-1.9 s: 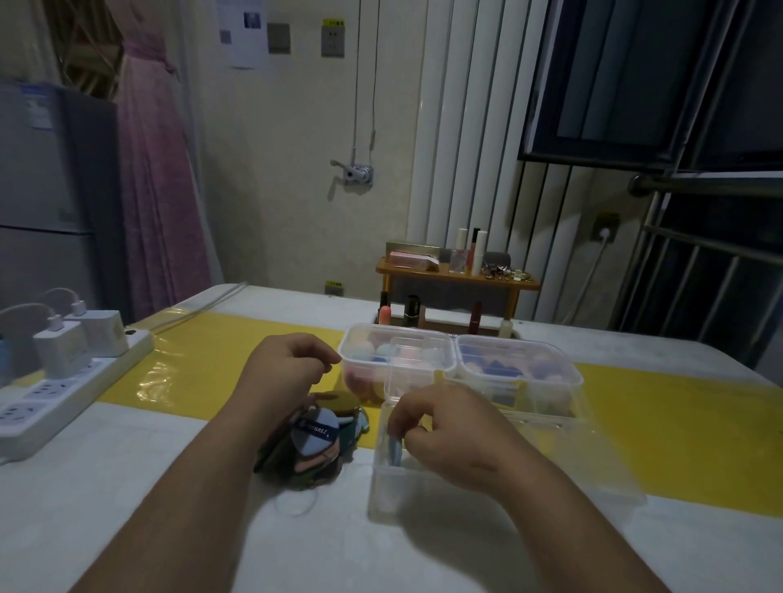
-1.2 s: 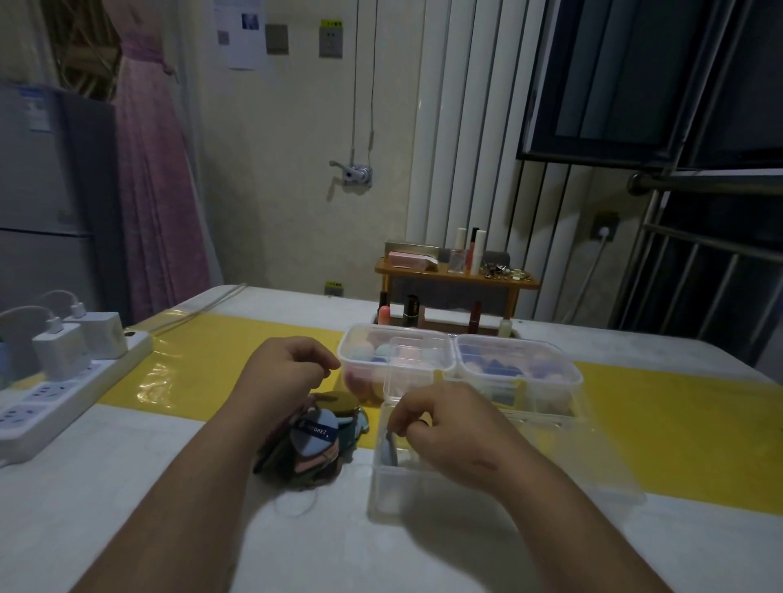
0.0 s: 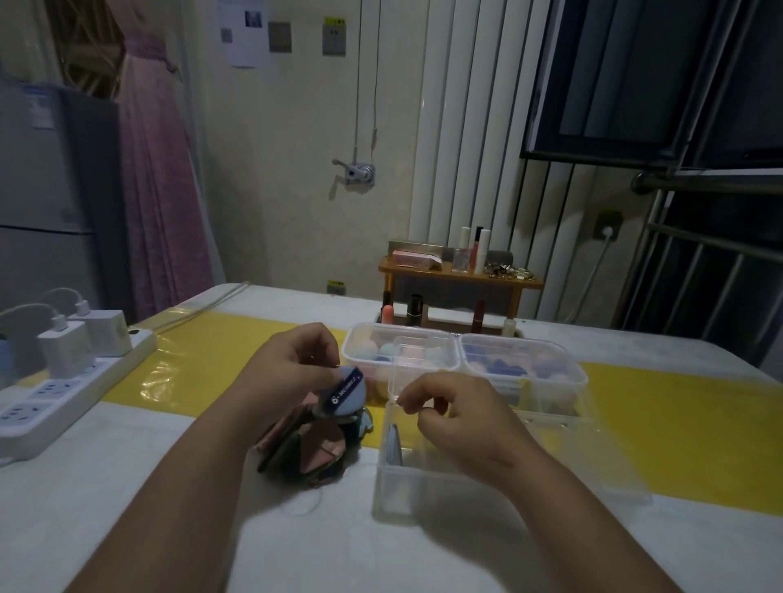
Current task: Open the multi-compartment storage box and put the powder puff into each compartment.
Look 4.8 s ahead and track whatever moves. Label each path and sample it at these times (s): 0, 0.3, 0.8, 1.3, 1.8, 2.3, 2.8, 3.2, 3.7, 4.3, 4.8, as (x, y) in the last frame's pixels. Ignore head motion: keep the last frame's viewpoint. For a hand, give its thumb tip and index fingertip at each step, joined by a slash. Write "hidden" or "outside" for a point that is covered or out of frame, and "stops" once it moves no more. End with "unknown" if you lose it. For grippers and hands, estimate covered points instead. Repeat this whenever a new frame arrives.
blue puff with navy ribbon: (344, 391) (374, 374) (382, 379) (406, 406) (413, 432) (408, 450) (403, 454) (416, 459) stops
olive-brown powder puff: (342, 402) (342, 402) (342, 402) (342, 402) (342, 402) (342, 402) (342, 402) (348, 403) (352, 361) (391, 375) (413, 434)
left hand: (344, 379)/(333, 369) (357, 371)/(349, 369) (365, 377)/(359, 374) (325, 370)/(339, 362) (322, 371)/(337, 363) (320, 373)/(336, 364) (321, 385)/(341, 378) (365, 407)/(351, 396) (345, 344)/(350, 348) (372, 357)/(379, 354) (351, 344)/(358, 351)
right hand: (418, 408)/(391, 399) (420, 403)/(387, 371) (421, 397)/(388, 379) (422, 389)/(412, 390) (418, 411)/(407, 412) (410, 421)/(395, 424) (405, 435)/(390, 429) (410, 403)/(392, 398) (417, 390)/(401, 378) (414, 382)/(397, 370) (420, 406)/(412, 410)

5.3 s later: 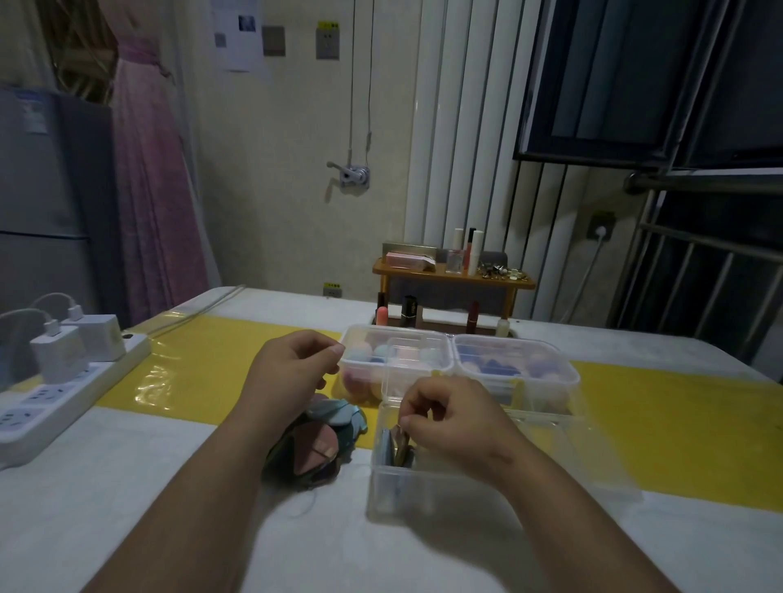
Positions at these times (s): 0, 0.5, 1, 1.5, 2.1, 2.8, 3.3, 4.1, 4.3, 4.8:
pale blue teardrop puff: (335, 412) (335, 412) (340, 408) (344, 404) (366, 360) (419, 382) (433, 437) (426, 454) stops
left hand: (339, 344)/(345, 353) (330, 355)/(340, 354) (353, 408)/(341, 406) (338, 402)/(338, 399) (356, 356)/(343, 352) (380, 368)/(384, 365) (355, 356)/(360, 359) (352, 355)/(356, 357) (349, 354)/(353, 357) (325, 401)/(348, 401)
right hand: (403, 418)/(397, 423) (393, 432)/(387, 430) (407, 395)/(399, 401) (428, 389)/(415, 391) (434, 383)/(422, 379) (437, 376)/(424, 370) (435, 408)/(424, 415) (427, 432)/(422, 430) (429, 432)/(423, 433) (431, 399)/(428, 406)

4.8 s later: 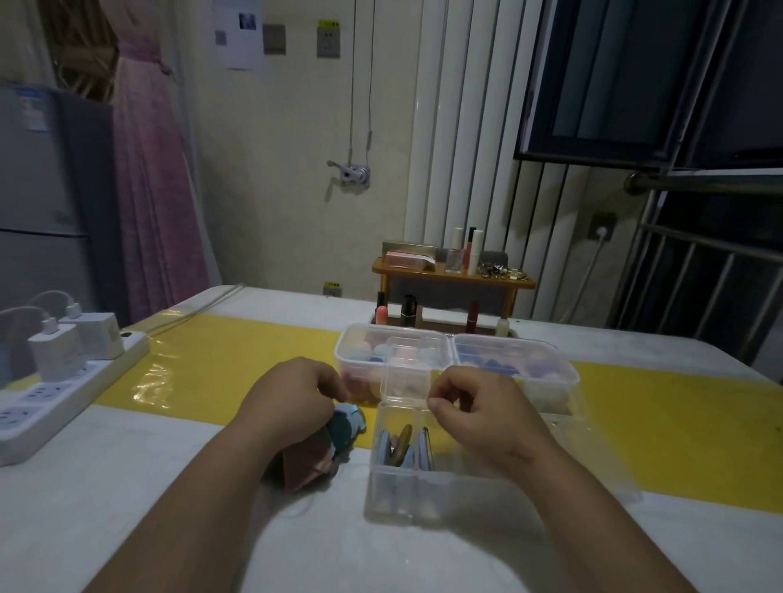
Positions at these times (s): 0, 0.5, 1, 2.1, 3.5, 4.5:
dark green powder puff: (338, 428) (339, 429) (351, 403) (423, 393) (432, 455) (436, 452)
round blue powder puff: hidden hidden hidden hidden (341, 425) (353, 391)
left hand: (324, 401)/(346, 400) (337, 412)/(338, 409) (349, 386)/(350, 385) (380, 387)/(387, 380) (319, 392)/(346, 384) (351, 377)/(348, 373)
right hand: (430, 398)/(428, 406) (425, 403)/(419, 405) (425, 401)/(418, 404) (439, 383)/(430, 379) (423, 424)/(420, 428) (430, 400)/(419, 400)

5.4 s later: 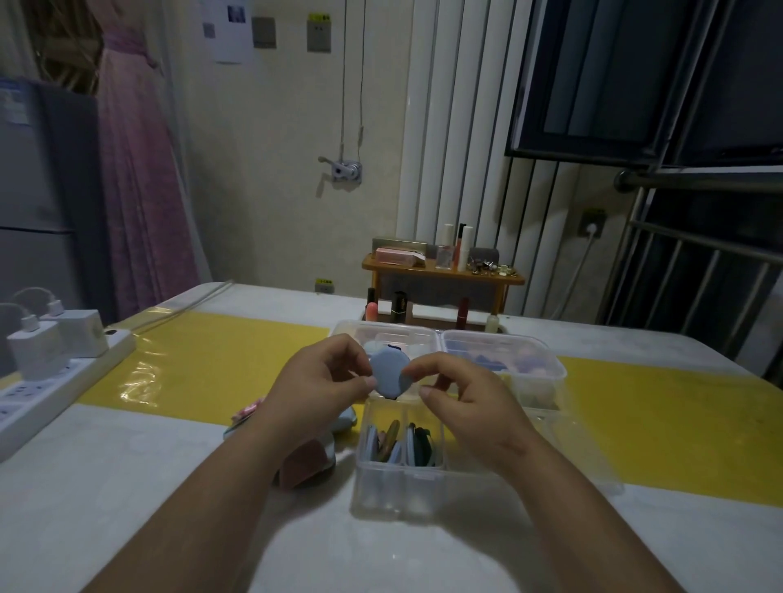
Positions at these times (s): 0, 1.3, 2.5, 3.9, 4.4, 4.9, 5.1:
round blue powder puff: (389, 370) (439, 417) (434, 449) stops
grey-blue powder puff: (345, 418) (345, 418) (345, 418) (345, 418) (351, 416) (349, 380) (351, 360)
left hand: (372, 381)/(366, 374) (373, 415)/(412, 415) (406, 436)/(439, 424) (358, 404)/(350, 389) (350, 380)/(349, 375) (341, 353)/(339, 349) (334, 344)/(333, 345)
right hand: (420, 383)/(401, 374) (432, 391)/(427, 396) (425, 426)/(415, 412) (429, 390)/(417, 392) (430, 391)/(417, 392) (430, 386)/(420, 386) (434, 383)/(422, 383)

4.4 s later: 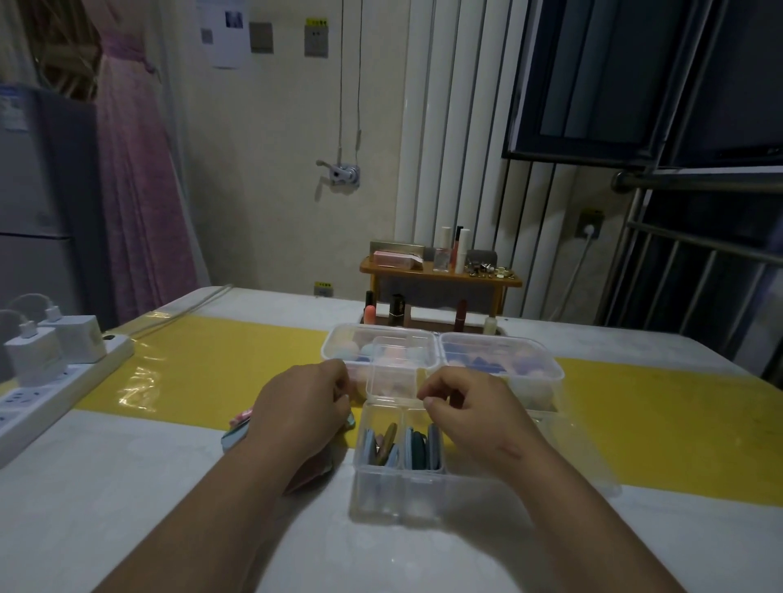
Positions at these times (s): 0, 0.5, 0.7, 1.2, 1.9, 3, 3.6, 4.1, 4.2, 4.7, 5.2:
grey-blue powder puff: (349, 419) (346, 384) (348, 364) (397, 379) (457, 397) (453, 454) (445, 453) stops
olive rounded powder puff: hidden (339, 421) (339, 421) (339, 421) (339, 421) (339, 421) (339, 421) (339, 421) (339, 421) (342, 410) (344, 368)
left hand: (347, 384)/(347, 378) (338, 356)/(336, 353) (331, 348)/(330, 349) (373, 367)/(375, 366) (370, 388)/(380, 393) (372, 393)/(381, 395) (372, 394)/(381, 397) (311, 389)/(336, 382) (321, 393)/(335, 384) (348, 390)/(341, 391) (329, 347)/(333, 352)
right hand: (427, 394)/(414, 395) (427, 389)/(417, 390) (431, 386)/(419, 386) (425, 384)/(412, 369) (460, 374)/(455, 381) (453, 429)/(443, 431) (443, 417)/(440, 428) (444, 403)/(438, 416) (441, 402)/(434, 413) (438, 397)/(430, 406) (438, 394)/(430, 399)

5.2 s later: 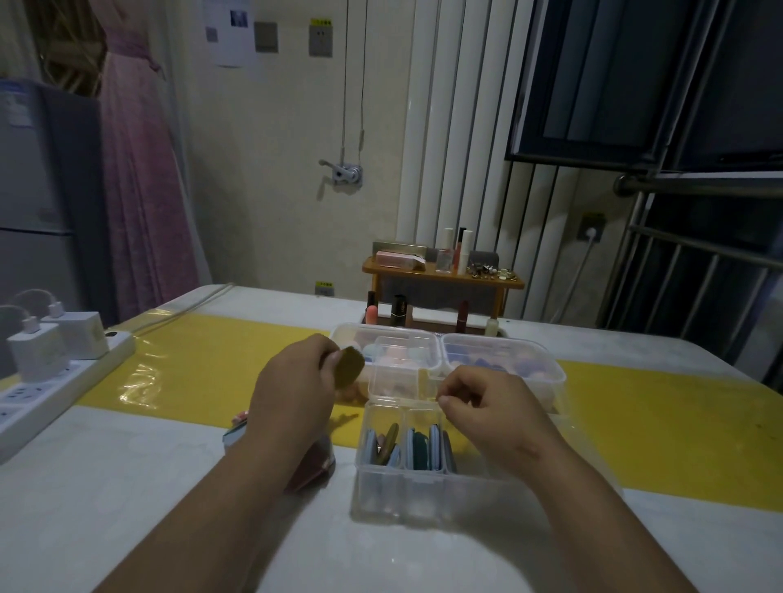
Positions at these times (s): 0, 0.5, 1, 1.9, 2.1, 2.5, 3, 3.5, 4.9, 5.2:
olive rounded powder puff: (347, 367) (390, 375) (400, 384) (468, 415) (470, 437) (465, 453) stops
slate blue round puff: hidden hidden hidden hidden hidden hidden hidden hidden (339, 430) (347, 383)
left hand: (332, 346)/(336, 351) (365, 360)/(367, 360) (381, 366)/(382, 367) (371, 396)/(382, 384) (370, 396)/(383, 385) (369, 394)/(382, 386) (370, 395)/(385, 386) (370, 396)/(374, 395) (337, 400)/(340, 400) (323, 373)/(331, 372)
right hand: (441, 394)/(433, 400) (436, 388)/(424, 372) (435, 384)/(417, 372) (468, 395)/(458, 398) (457, 401)/(457, 413) (452, 417)/(450, 429) (452, 428)/(442, 434) (447, 432)/(443, 434) (441, 405)/(432, 411) (446, 393)/(438, 391)

